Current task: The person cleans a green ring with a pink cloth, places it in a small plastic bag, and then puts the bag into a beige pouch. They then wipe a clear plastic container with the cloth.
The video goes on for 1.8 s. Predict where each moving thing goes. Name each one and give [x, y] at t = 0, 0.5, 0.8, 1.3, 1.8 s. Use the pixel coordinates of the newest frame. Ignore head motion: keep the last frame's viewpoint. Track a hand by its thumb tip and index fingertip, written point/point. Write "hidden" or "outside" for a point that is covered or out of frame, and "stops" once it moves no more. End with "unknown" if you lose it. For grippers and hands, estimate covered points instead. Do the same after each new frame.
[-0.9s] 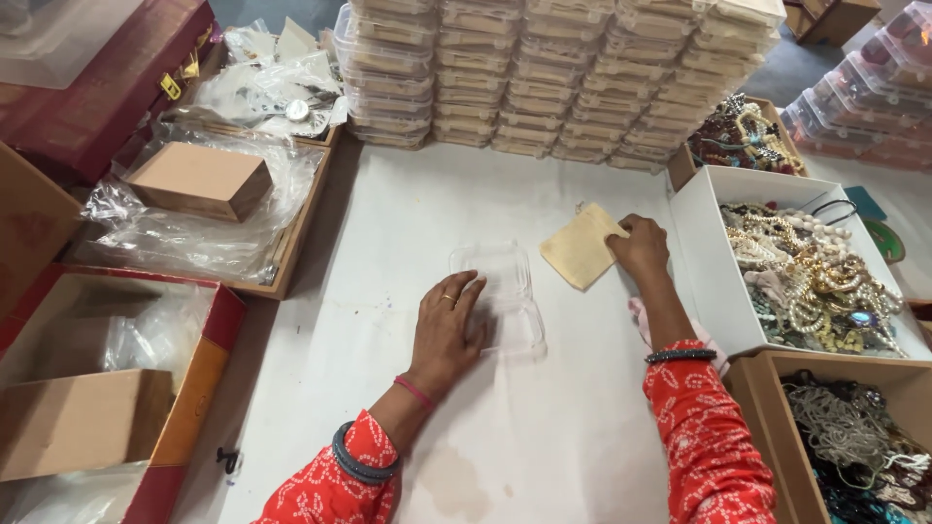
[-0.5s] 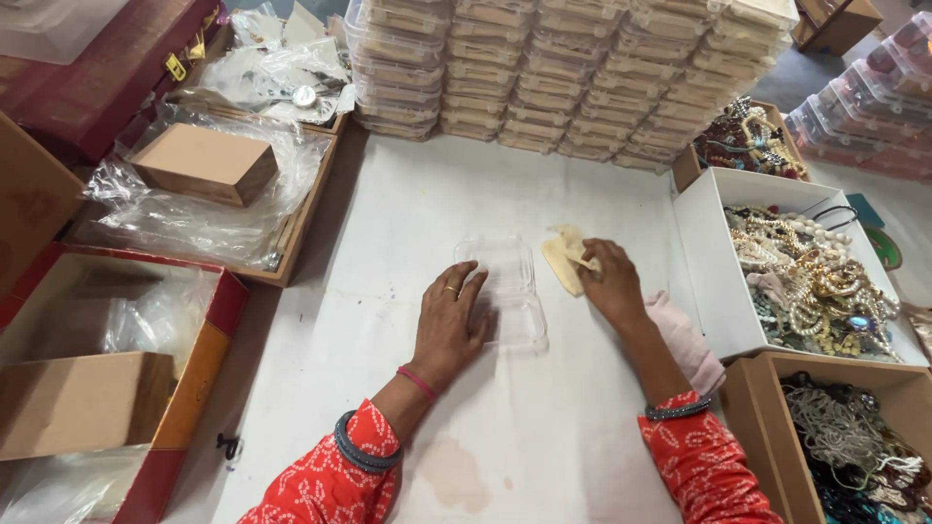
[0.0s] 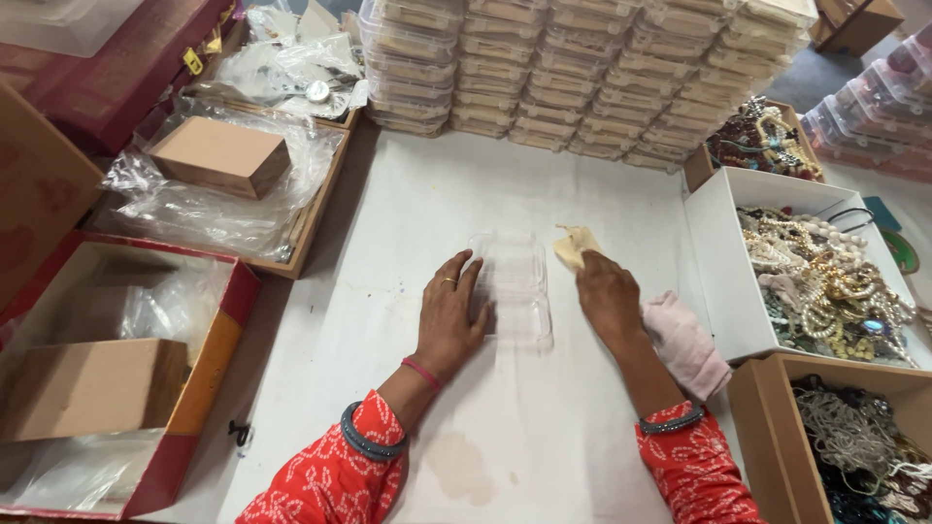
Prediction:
beige pouch: [577, 249] [508, 287] [495, 306] stops
left hand: [487, 305]/[476, 260] [466, 302]/[476, 249] [461, 286]/[474, 254] [478, 334]/[481, 305] [477, 329]/[474, 321]
right hand: [577, 273]/[584, 255] [535, 301]/[528, 286] [513, 320]/[506, 307] [510, 327]/[500, 310] [523, 325]/[512, 308]

